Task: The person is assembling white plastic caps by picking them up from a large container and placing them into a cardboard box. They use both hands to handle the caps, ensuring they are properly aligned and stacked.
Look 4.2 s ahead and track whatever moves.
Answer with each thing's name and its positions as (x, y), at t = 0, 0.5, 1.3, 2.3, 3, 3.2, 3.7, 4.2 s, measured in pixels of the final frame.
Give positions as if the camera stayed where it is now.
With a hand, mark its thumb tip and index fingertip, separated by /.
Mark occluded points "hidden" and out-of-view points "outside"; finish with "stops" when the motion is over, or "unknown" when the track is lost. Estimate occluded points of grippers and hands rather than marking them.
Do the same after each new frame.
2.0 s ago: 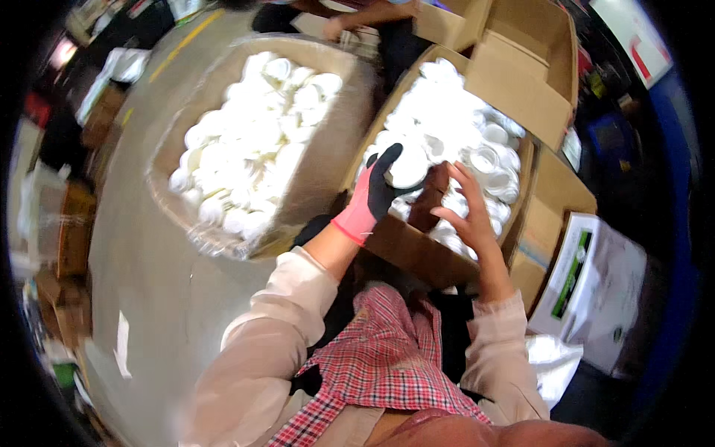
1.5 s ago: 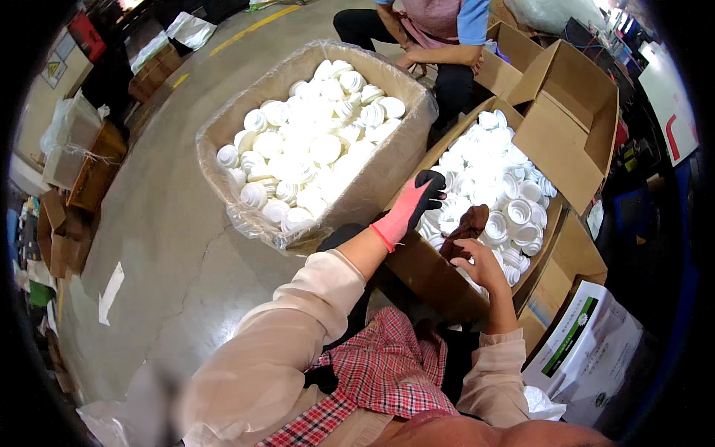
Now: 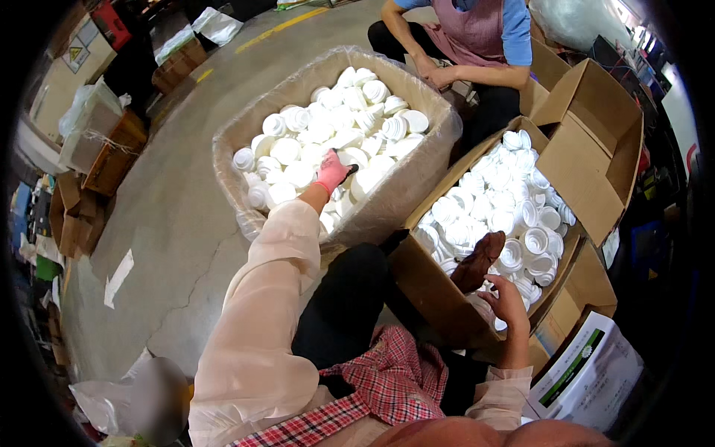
white plastic cap: hidden hidden hidden hidden hidden hidden (537, 377) (505, 364)
left hand: (356, 165)/(337, 150) (345, 151)/(337, 126) (369, 178)/(372, 163) (314, 192)/(310, 173) (337, 181)/(331, 157) (363, 171)/(366, 160) (454, 299)/(479, 282) (445, 307)/(468, 294)
right hand: (481, 297)/(488, 279) (480, 299)/(486, 281) (479, 300)/(487, 282) (483, 304)/(490, 286) (477, 301)/(482, 282) (475, 305)/(481, 289) (543, 334)/(552, 322) (500, 362)/(516, 367)

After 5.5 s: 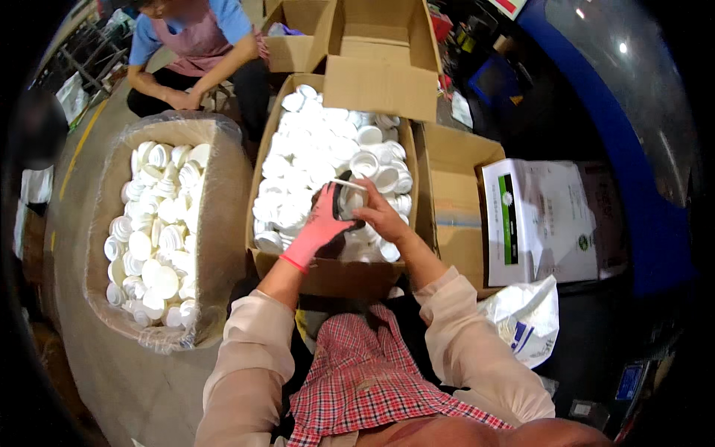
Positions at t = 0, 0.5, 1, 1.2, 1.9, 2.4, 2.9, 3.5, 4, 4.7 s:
white plastic cap: (351, 200) (346, 205) (322, 199) (312, 199) (263, 188) (268, 188) (307, 218) (264, 185) (274, 193) (319, 188)
brown cloth: (333, 242) (333, 242) (333, 242) (333, 242) (332, 226) (314, 202) (316, 217) (302, 231) stops
thin white plastic stick: (349, 184) (392, 197) (434, 209) hidden hidden hidden hidden hidden hidden hidden
round plastic cap insert: hidden hidden hidden hidden hidden hidden hidden (355, 193) (335, 186) (338, 188)
left hand: (362, 224)/(343, 179) (352, 225)/(334, 186) (306, 202)/(302, 168) (305, 197)/(299, 166) (238, 176)/(274, 161) (263, 181)/(277, 167) (311, 205)/(319, 195) (230, 180)/(272, 164) (245, 179)/(291, 168) (314, 200)/(316, 178)
right hand: (355, 213)/(353, 182) (351, 183)/(347, 183) (430, 216)/(427, 208) (524, 301)/(532, 284) (332, 205)/(339, 197) (328, 199)/(321, 180) (321, 204)/(307, 191) (360, 196)/(363, 186) (346, 182)/(355, 177) (331, 220)/(335, 181)

